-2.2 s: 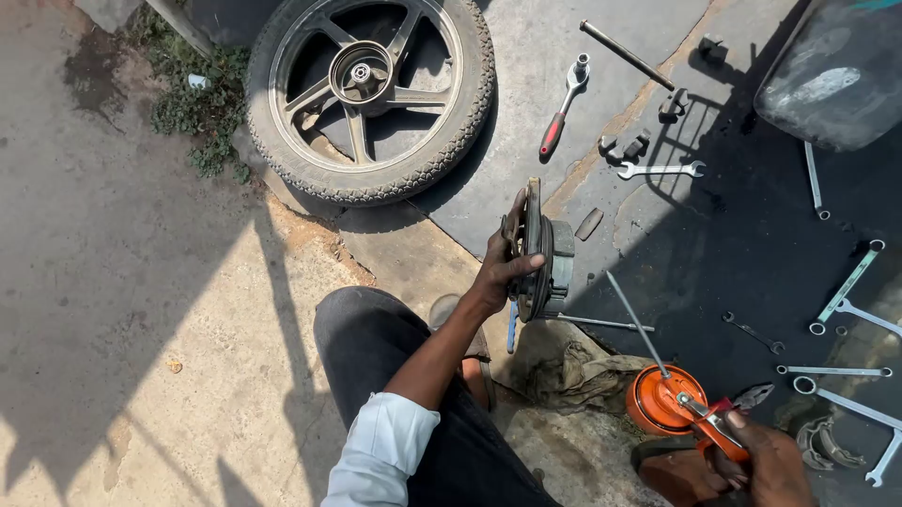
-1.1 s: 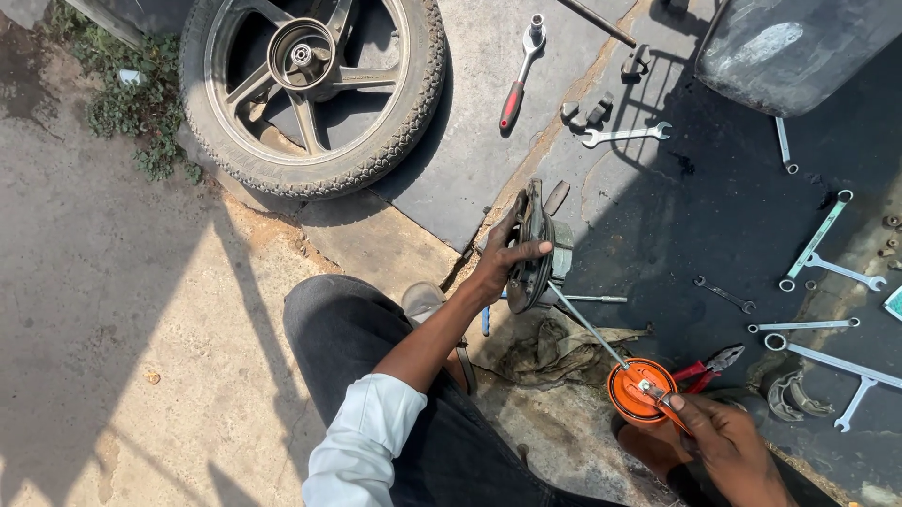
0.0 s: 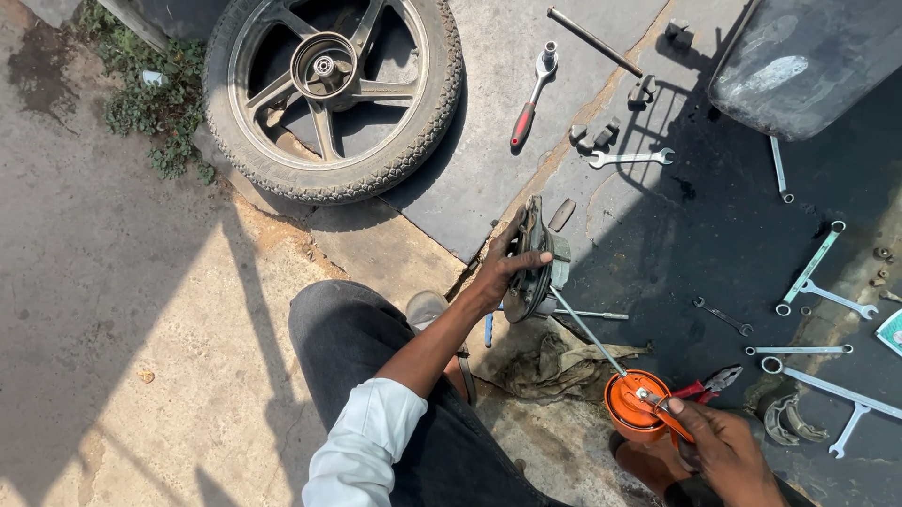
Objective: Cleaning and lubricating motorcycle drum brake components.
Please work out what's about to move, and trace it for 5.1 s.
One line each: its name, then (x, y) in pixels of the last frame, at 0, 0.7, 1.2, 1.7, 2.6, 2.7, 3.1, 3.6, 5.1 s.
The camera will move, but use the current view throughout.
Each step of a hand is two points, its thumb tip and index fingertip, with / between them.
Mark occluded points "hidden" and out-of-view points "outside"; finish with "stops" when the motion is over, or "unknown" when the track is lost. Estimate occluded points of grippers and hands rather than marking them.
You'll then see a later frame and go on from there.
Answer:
round metal drum brake assembly: (537, 268) (537, 269) (537, 268) (536, 270) (536, 270) (535, 270) (548, 274) (583, 282) (571, 281)
orange oil can with long spout: (637, 404) (639, 402) (646, 406) (650, 405) (653, 407) (652, 408) (663, 393) (673, 386) (656, 400)
left hand: (542, 263)/(523, 213) (545, 263)/(526, 215) (544, 263)/(524, 211) (546, 263)/(526, 216) (545, 266)/(524, 215) (545, 265)/(524, 215) (511, 240)/(533, 256) (532, 222)/(558, 251) (529, 223)/(553, 253)
right hand: (678, 408)/(658, 415) (677, 408)/(658, 411) (682, 410)/(666, 419) (686, 408)/(664, 412) (687, 406)/(668, 419) (685, 407)/(669, 418) (716, 397)/(704, 428) (724, 407)/(704, 402) (687, 403)/(671, 414)

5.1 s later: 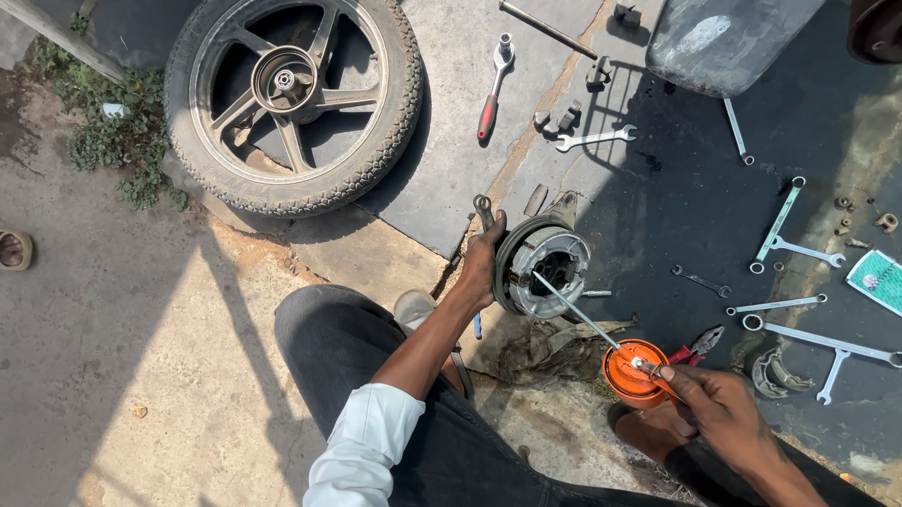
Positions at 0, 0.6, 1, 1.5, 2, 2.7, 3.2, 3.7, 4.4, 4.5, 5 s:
orange oil can with long spout: (637, 373) (637, 374) (655, 376) (675, 369) (673, 370) (670, 374) (673, 380) (674, 381) (673, 374) (674, 375) (672, 336)
left hand: (497, 214)/(525, 241) (497, 214)/(526, 240) (498, 216)/(525, 241) (493, 205)/(507, 236) (495, 208)/(518, 238) (495, 209)/(515, 237) (495, 209)/(516, 238) (495, 208)/(515, 236) (497, 208)/(517, 237) stops
right hand: (666, 372)/(653, 385) (670, 374)/(660, 390) (682, 371)/(673, 385) (700, 369)/(688, 373) (705, 370)/(690, 376) (700, 369)/(686, 374) (700, 373)/(688, 381) (704, 374)/(692, 378) (703, 368)/(688, 373) (703, 367)/(688, 374) (734, 341)/(725, 372)

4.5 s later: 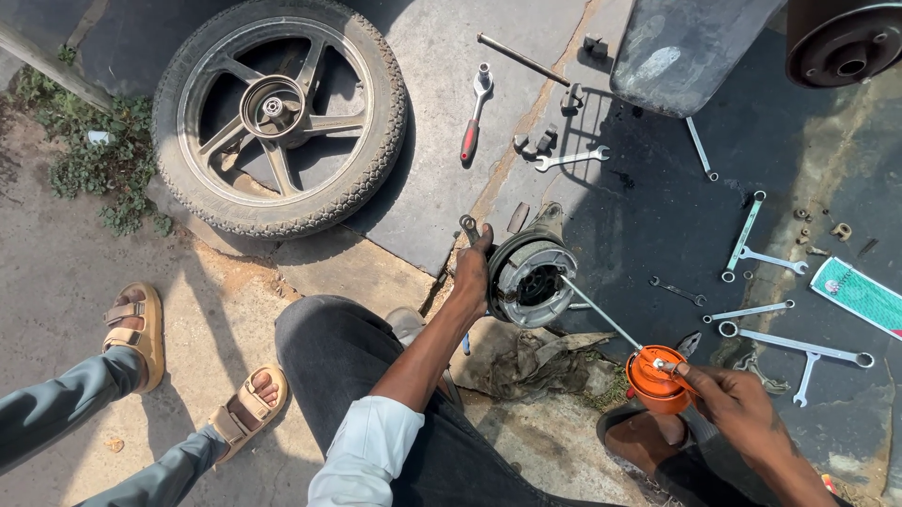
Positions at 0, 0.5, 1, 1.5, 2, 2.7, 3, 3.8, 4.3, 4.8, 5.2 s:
round metal drum brake assembly: (531, 279) (542, 280) (603, 327) (627, 324) (633, 319) (625, 323) (615, 321) (535, 230) (532, 238) (527, 243) (524, 243)
orange oil can with long spout: (658, 379) (654, 341) (658, 288) (705, 252) (689, 264) (661, 270) (654, 265) (639, 388) (617, 384) (608, 387) (603, 391)
left hand: (486, 224)/(505, 253) (489, 231)/(508, 256) (542, 254)/(585, 273) (561, 254)/(605, 287) (555, 290)/(593, 276) (598, 285)/(601, 306) (586, 275)/(592, 294) (482, 213)/(509, 211) (477, 223)/(504, 219) (469, 226)/(500, 225) (472, 228)/(501, 228)
right hand: (684, 369)/(671, 377) (711, 343)/(704, 373) (690, 302)/(634, 298) (694, 268)/(694, 260) (685, 261)/(698, 279) (648, 271)/(650, 261) (637, 273)/(643, 256) (682, 376)/(671, 417) (637, 378)/(620, 400) (633, 374)/(628, 414) (632, 372)/(635, 412)

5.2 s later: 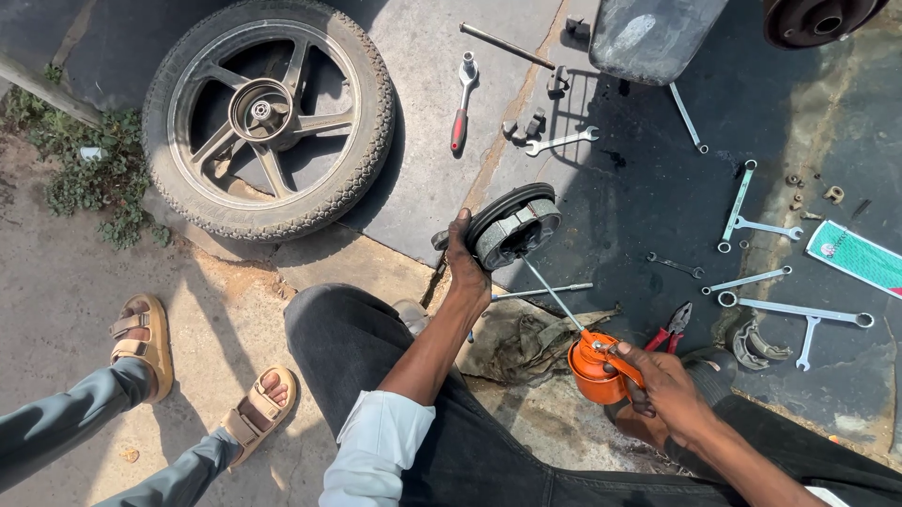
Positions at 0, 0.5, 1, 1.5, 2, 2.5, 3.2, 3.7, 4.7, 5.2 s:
right hand: (626, 347)/(632, 386) (627, 347)/(635, 388) (631, 348)/(628, 385) (635, 348)/(630, 381) (626, 350)/(635, 392) (630, 349)/(637, 392) (632, 350)/(631, 388) (629, 351)/(629, 389) (633, 347)/(637, 391) (641, 334)/(639, 376)

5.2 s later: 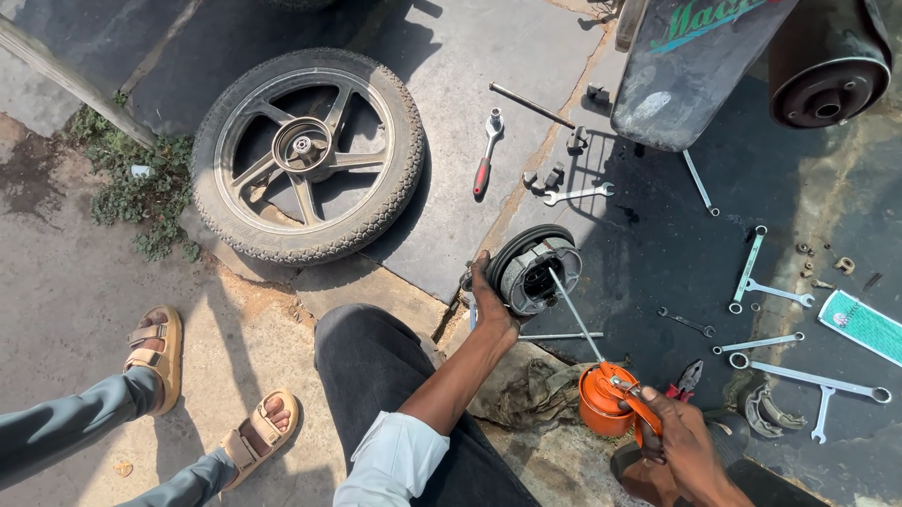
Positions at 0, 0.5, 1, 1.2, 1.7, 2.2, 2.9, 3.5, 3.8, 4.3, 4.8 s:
round metal drum brake assembly: (536, 270) (538, 273) (536, 274) (536, 275) (535, 275) (537, 275) (546, 284) (556, 295) (581, 314) (658, 349) (638, 355)
orange oil can with long spout: (609, 399) (594, 390) (586, 377) (571, 383) (573, 376) (565, 373) (637, 358) (655, 284) stops
left hand: (481, 255)/(516, 255) (483, 256)/(515, 257) (482, 257)/(516, 258) (480, 259)/(508, 262) (480, 258)/(510, 260) (479, 261)/(501, 260) (492, 264)/(516, 262) (492, 277)/(511, 270) (523, 280)/(560, 286) (590, 305)/(610, 336) (579, 314)/(567, 344)
right hand: (651, 389)/(649, 432) (646, 383)/(644, 430) (650, 385)/(652, 431) (647, 385)/(648, 433) (647, 389)/(647, 431) (648, 389)/(643, 428) (660, 358)/(650, 372) (648, 328)/(649, 330) (683, 285)/(635, 280) (738, 328)/(682, 327) (721, 317)/(668, 350)

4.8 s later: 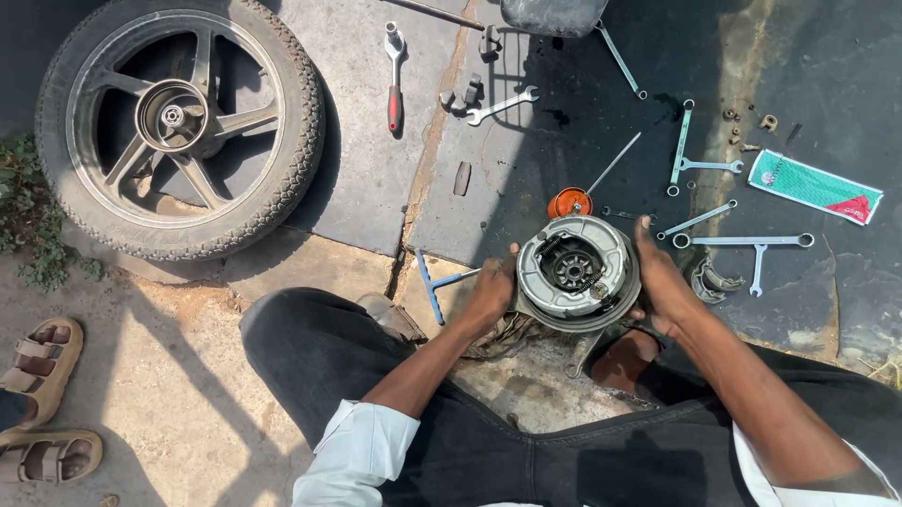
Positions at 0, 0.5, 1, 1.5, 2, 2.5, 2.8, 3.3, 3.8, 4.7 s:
round metal drum brake assembly: (576, 273) (514, 221) (521, 217) (533, 221) (513, 218) (510, 225) (546, 242) (523, 220) (533, 226) (544, 210)
left hand: (513, 245)/(510, 276) (488, 248)/(501, 261) (483, 244)/(497, 251) (486, 258)/(504, 255) (469, 244)/(489, 258) (471, 270)/(489, 270) (476, 243)/(504, 253) (451, 220)/(485, 251) (462, 223)/(478, 264) (482, 222)/(499, 235)
right hand: (647, 218)/(604, 262) (555, 319)/(541, 315) (558, 295)/(550, 306) (535, 299)/(544, 307) (561, 298)/(547, 318) (549, 311)/(545, 327) (539, 325)/(536, 307) (559, 309)/(546, 322) (567, 294)/(572, 266) (574, 269)/(575, 268)

